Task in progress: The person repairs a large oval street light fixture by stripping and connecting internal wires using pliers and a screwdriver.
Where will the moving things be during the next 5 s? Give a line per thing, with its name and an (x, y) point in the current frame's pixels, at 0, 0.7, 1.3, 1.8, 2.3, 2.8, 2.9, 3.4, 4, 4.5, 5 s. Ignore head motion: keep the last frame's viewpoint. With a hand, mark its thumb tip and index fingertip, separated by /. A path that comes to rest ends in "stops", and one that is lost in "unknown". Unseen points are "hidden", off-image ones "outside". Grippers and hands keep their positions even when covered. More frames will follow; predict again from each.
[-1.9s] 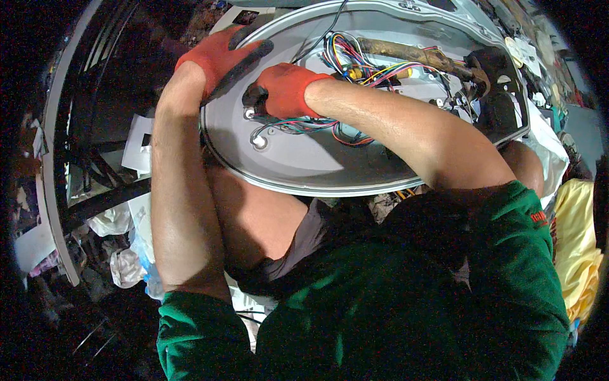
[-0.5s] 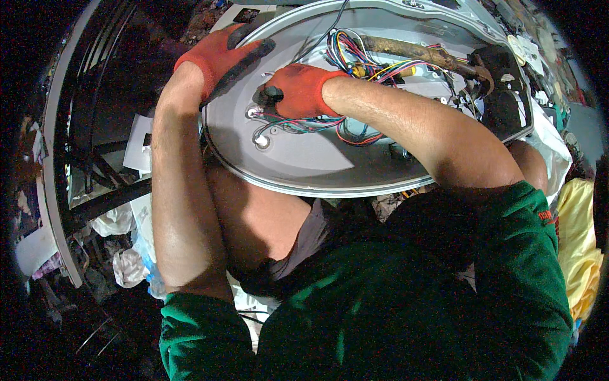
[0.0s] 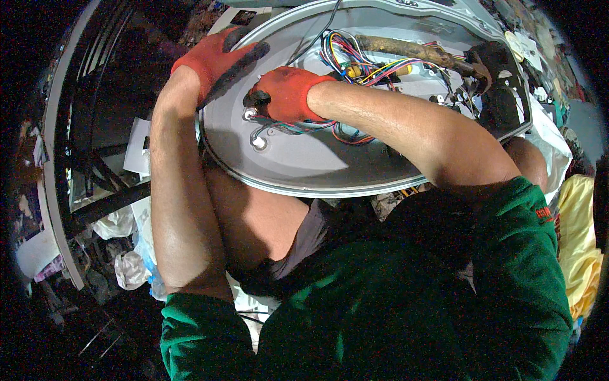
left hand: (259, 45)/(246, 32) (256, 47)/(245, 34) (255, 51)/(237, 28) (259, 49)/(242, 31) (257, 51)/(240, 29) (258, 50)/(244, 32) (256, 50)/(243, 35) (260, 49)/(245, 34) (258, 50)/(244, 38) (258, 52)/(245, 36) (251, 54)/(233, 37)

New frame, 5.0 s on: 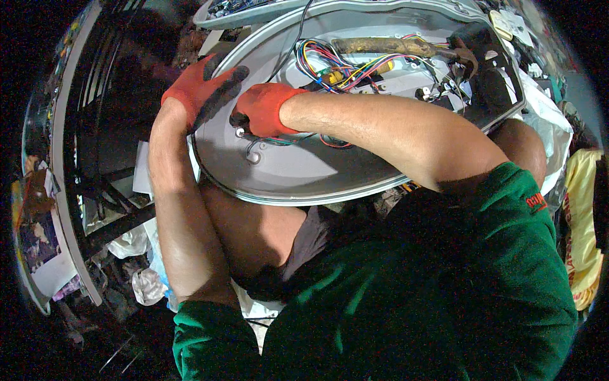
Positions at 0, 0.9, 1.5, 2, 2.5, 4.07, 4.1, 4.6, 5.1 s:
large grey oval light fixture housing: (350, 104) (354, 103) (365, 96) (369, 95) (368, 94) (364, 91) (364, 91) (364, 90) (355, 85)
wooden-handled screwdriver: hidden hidden hidden (342, 89) (324, 74) (295, 127) (295, 127) (313, 127) (405, 88)
small metal piece: hidden hidden (248, 97) (263, 76) hidden hidden hidden hidden hidden
left hand: (237, 72)/(220, 56) (183, 52)/(175, 44) (228, 130)/(239, 105) (253, 90)/(244, 62) (227, 82)/(230, 66) (239, 114)/(236, 114) (239, 114)/(236, 114) (241, 113)/(234, 109) (248, 111)/(240, 109)
right hand: (257, 125)/(244, 120) (258, 122)/(247, 116) (279, 107)/(270, 103) (271, 79)/(269, 69) (357, 93)/(332, 65) (322, 137)/(310, 115) (322, 137)/(311, 115) (338, 137)/(329, 115) (453, 124)/(437, 98)

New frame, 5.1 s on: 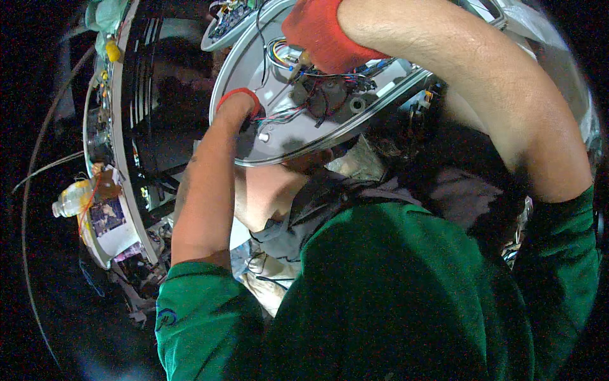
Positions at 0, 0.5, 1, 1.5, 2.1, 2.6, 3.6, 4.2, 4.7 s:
large grey oval light fixture housing: (338, 67) (318, 79) (327, 67) (325, 68) (323, 79) (324, 82) (323, 85) stops
wooden-handled screwdriver: (300, 65) (284, 96) (299, 78) (292, 81) hidden hidden hidden hidden hidden
left hand: (255, 115)/(251, 115) (242, 140)/(237, 138) (256, 127)/(247, 127) (253, 136)/(246, 125) (252, 137)/(242, 130) (249, 138)/(243, 127) (250, 137)/(243, 127) (250, 146)/(240, 138) (247, 142)/(240, 134)
right hand: (361, 71)/(351, 54) (308, 73)/(305, 65) (319, 59)/(323, 56) (318, 58)/(326, 56) unknown

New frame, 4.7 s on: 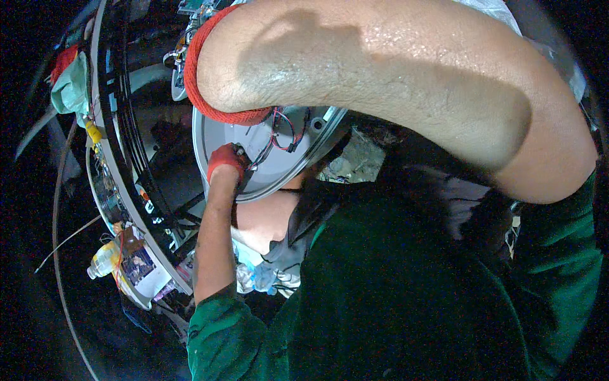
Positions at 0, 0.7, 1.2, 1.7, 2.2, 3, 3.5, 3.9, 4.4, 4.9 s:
small metal piece: (240, 150) (239, 151) hidden hidden hidden (235, 147) (237, 148) (238, 149) (237, 138) hidden
left hand: (242, 161)/(234, 154) (243, 160)/(236, 152) (242, 150)/(233, 150) (243, 142)/(235, 149) (241, 154)/(237, 152) (243, 150)/(235, 148) (244, 148)/(236, 153) (245, 159)/(235, 151) (250, 149)/(235, 142) (244, 150)/(234, 142)

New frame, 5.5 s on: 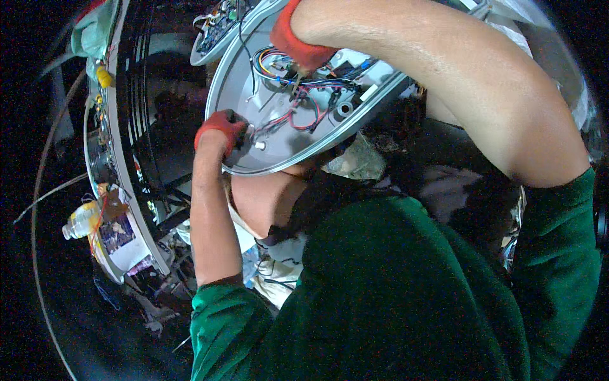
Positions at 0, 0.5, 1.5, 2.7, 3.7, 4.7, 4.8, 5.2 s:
large grey oval light fixture housing: (325, 70) (318, 80) (303, 81) (300, 84) (301, 88) (315, 76) (313, 76) (299, 88)
left hand: (242, 126)/(231, 121) (252, 99)/(253, 90) (233, 93)/(226, 87) (234, 98)/(226, 91) (214, 100)/(206, 93) (228, 111)/(215, 97) (227, 111)/(216, 96) (230, 114)/(223, 101)

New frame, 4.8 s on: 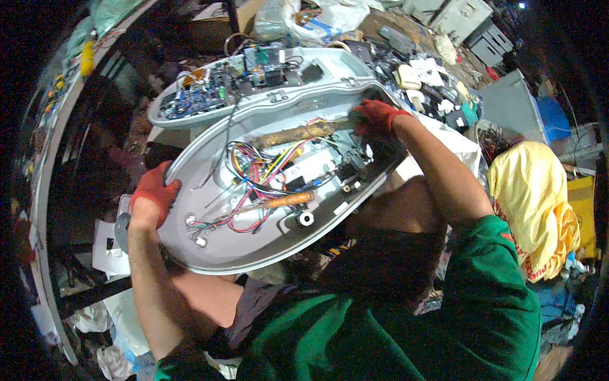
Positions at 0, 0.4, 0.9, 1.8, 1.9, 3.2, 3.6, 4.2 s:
large grey oval light fixture housing: (281, 178) (268, 185) (277, 177) (277, 181) (277, 183) (276, 189) (270, 189) (257, 190)
left hand: (178, 183)/(168, 161) (178, 189)/(171, 170) (187, 180)/(182, 164) (180, 178)/(160, 165) (179, 177)/(161, 164) (161, 173)/(151, 155) (161, 169)/(153, 155) (177, 169)/(162, 155)
right hand: (357, 135)/(351, 118) (357, 146)/(347, 120) (364, 143)/(357, 128) (373, 124)/(367, 119) (373, 127)/(369, 123) (360, 233)/(359, 229) (338, 243)/(334, 233) (346, 251)/(340, 241)

